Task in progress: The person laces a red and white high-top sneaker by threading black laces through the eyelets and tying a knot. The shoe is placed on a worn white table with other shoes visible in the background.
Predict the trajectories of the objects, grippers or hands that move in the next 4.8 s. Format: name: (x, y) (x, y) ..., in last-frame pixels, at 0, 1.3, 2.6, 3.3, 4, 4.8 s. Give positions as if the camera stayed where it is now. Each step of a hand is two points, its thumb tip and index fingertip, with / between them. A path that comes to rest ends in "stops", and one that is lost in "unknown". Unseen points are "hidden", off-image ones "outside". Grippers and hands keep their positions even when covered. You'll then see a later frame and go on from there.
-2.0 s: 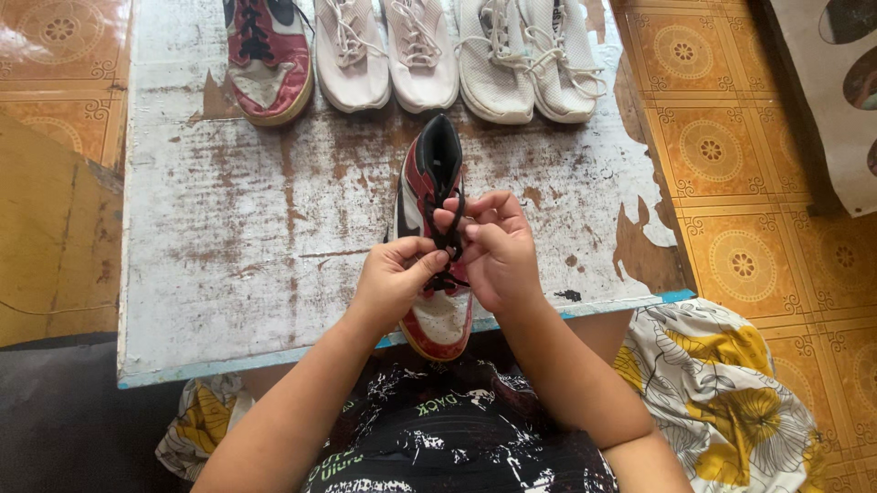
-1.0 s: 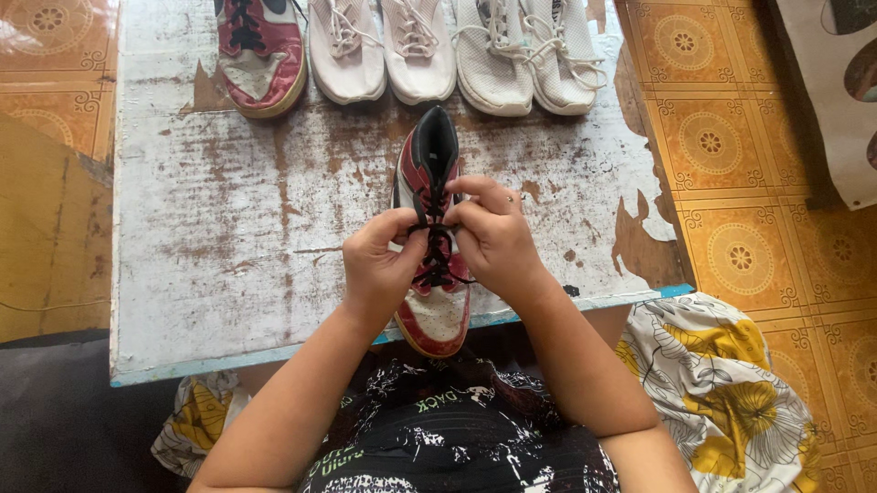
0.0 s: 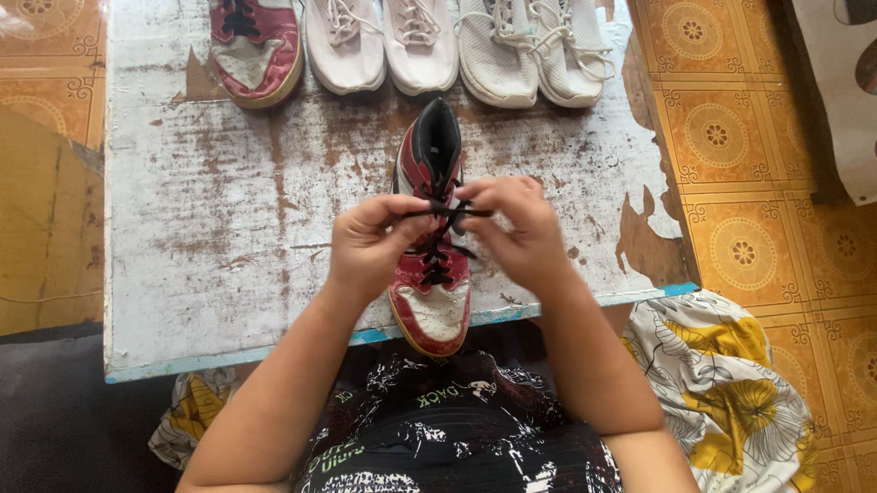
left hand: (421, 225)/(424, 212) (417, 208)/(411, 207) (450, 262)/(446, 257) (439, 244)/(443, 229) (435, 227)/(439, 226) (438, 224)/(443, 221)
right hand: (468, 227)/(476, 217) (467, 192)/(465, 186) (462, 213)/(461, 215) (459, 238)/(451, 230) (455, 214)/(451, 208) (452, 217)/(457, 194)

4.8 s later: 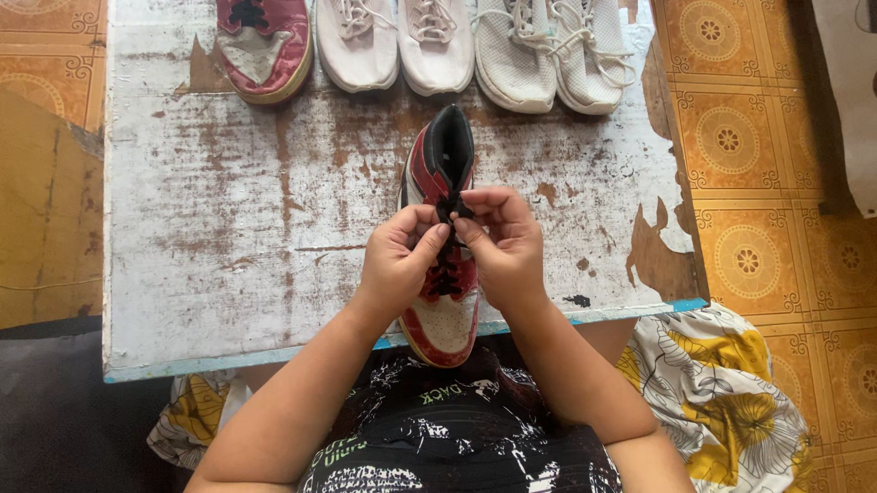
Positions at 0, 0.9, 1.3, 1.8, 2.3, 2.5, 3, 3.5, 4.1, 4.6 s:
left hand: (444, 228)/(449, 225) (448, 232)/(454, 228) (450, 229)/(454, 228) (448, 229)/(451, 227) (427, 233)/(431, 227) (390, 230)/(391, 231) (247, 159)/(253, 191) (290, 172)/(301, 183) (416, 214)/(411, 202) (346, 216)/(364, 227)
right hand: (460, 222)/(466, 199) (464, 224)/(462, 206) (462, 214)/(464, 202) (502, 207)/(511, 203) (692, 214)/(690, 214) (736, 206)/(738, 203) (691, 191)/(692, 188) (606, 192)/(602, 189) (459, 222)/(467, 206) (520, 233)/(517, 243)

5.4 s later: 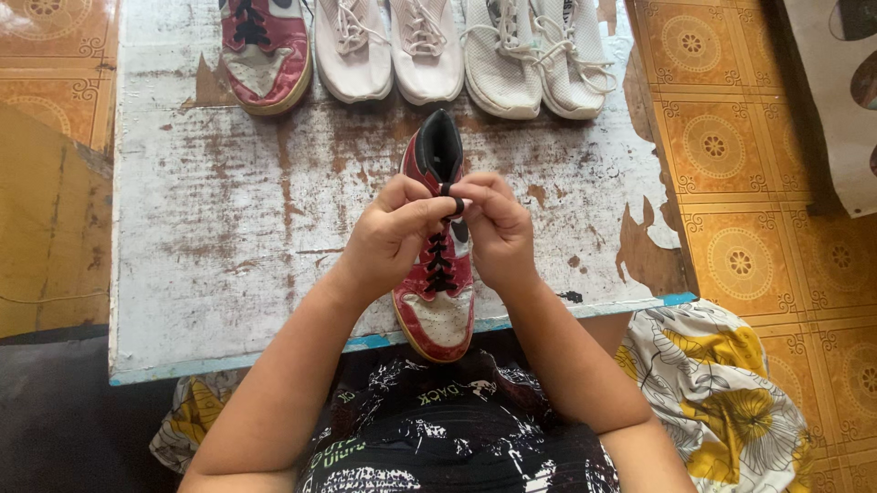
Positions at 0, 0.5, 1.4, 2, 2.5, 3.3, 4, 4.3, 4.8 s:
red and white high-top sneaker: (434, 237) (433, 236) (435, 236) (433, 237) (441, 231) (439, 188) (439, 177) (442, 198) (435, 208)
black shoelace: (444, 210) (442, 213) (443, 211) (440, 207) (449, 219) (444, 175) (444, 162) (449, 194) (415, 191)
left hand: (423, 222)/(451, 207) (433, 216)/(424, 191) (433, 208)/(432, 197) (380, 193)/(377, 193) (417, 205)/(424, 203) (414, 186)/(413, 174) (385, 162)/(366, 128) (446, 216)/(431, 204) (439, 243)/(396, 195)
right hand: (465, 205)/(454, 194) (455, 222)/(477, 203) (458, 220)/(460, 211) (494, 217)/(505, 211) (491, 217)/(502, 208) (509, 196)/(516, 205) (494, 173)/(504, 146) (464, 218)/(468, 198) (457, 269)/(467, 211)

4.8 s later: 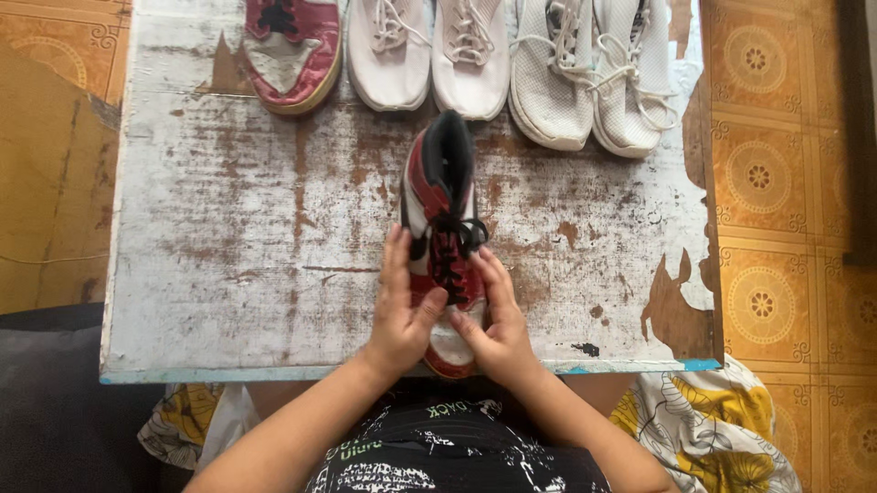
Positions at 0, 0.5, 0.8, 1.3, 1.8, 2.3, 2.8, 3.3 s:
red and white high-top sneaker: (441, 246) (408, 257) (409, 261) (414, 253) stops
left hand: (439, 289)/(401, 230) (406, 325)/(360, 255) (400, 328)/(361, 259) (404, 325)/(387, 263) (393, 331)/(398, 253) (377, 329)/(400, 246) (372, 337)/(399, 248) (368, 337)/(397, 249)
right hand: (455, 316)/(474, 255) (473, 280)/(490, 235) (437, 322)/(449, 286) (477, 314)/(492, 281) (481, 313)/(483, 265) (484, 307)/(467, 260) stops

